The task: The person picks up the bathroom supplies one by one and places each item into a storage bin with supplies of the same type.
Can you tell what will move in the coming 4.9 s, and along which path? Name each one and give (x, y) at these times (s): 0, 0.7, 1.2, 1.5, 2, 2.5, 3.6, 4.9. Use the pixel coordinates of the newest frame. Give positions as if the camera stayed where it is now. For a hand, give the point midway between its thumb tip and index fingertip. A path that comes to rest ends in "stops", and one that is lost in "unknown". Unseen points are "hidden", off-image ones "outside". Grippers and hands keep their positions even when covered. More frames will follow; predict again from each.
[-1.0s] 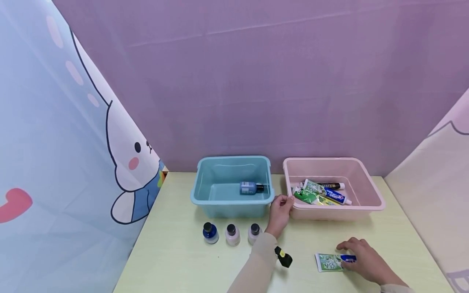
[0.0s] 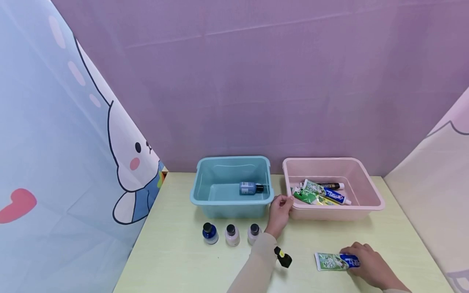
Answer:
green and blue toothpaste tube: (339, 261) (337, 255) (335, 251) (335, 247) (334, 240) (334, 235) (337, 226) (332, 217)
right hand: (342, 263) (340, 258) (340, 254) (339, 251) (338, 244) (338, 239) (340, 229) (337, 218)

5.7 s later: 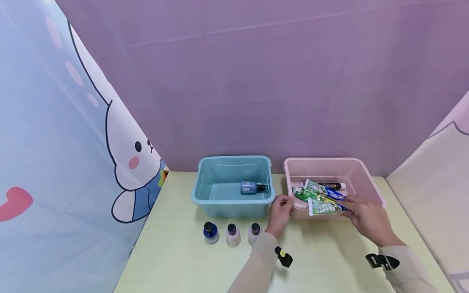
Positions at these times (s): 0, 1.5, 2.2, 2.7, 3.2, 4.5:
green and blue toothpaste tube: (330, 208) (328, 181) (327, 175) (324, 173) (321, 174) (317, 181)
right hand: (337, 209) (335, 186) (332, 177) (331, 178) (329, 179) (328, 183)

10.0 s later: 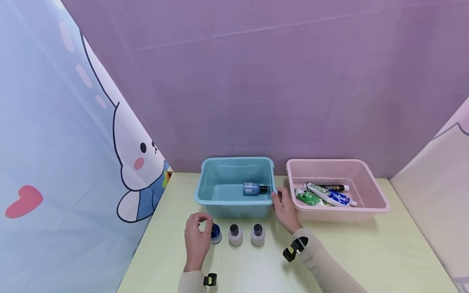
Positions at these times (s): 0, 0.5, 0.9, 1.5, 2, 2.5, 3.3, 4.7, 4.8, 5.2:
dark blue bottle with black cap: (215, 234) (215, 234) (214, 232) (214, 232) (214, 231) (213, 226) (211, 219) (212, 211) (212, 211) (212, 206)
left hand: (209, 218) (211, 223) (211, 224) (211, 225) (210, 224) (209, 218) (208, 211) (208, 203) (208, 201) (209, 196)

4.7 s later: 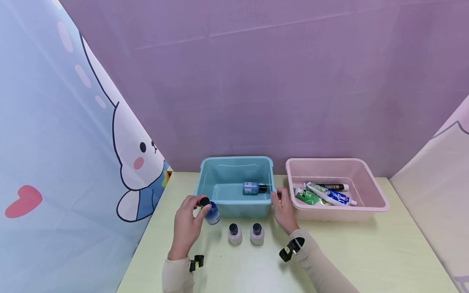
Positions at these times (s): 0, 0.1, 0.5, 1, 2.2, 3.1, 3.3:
dark blue bottle with black cap: (210, 211) (210, 210) (211, 205) (213, 198) (219, 182) (215, 178) hidden
left hand: (207, 202) (207, 201) (208, 196) (211, 189) (219, 172) (215, 171) unknown

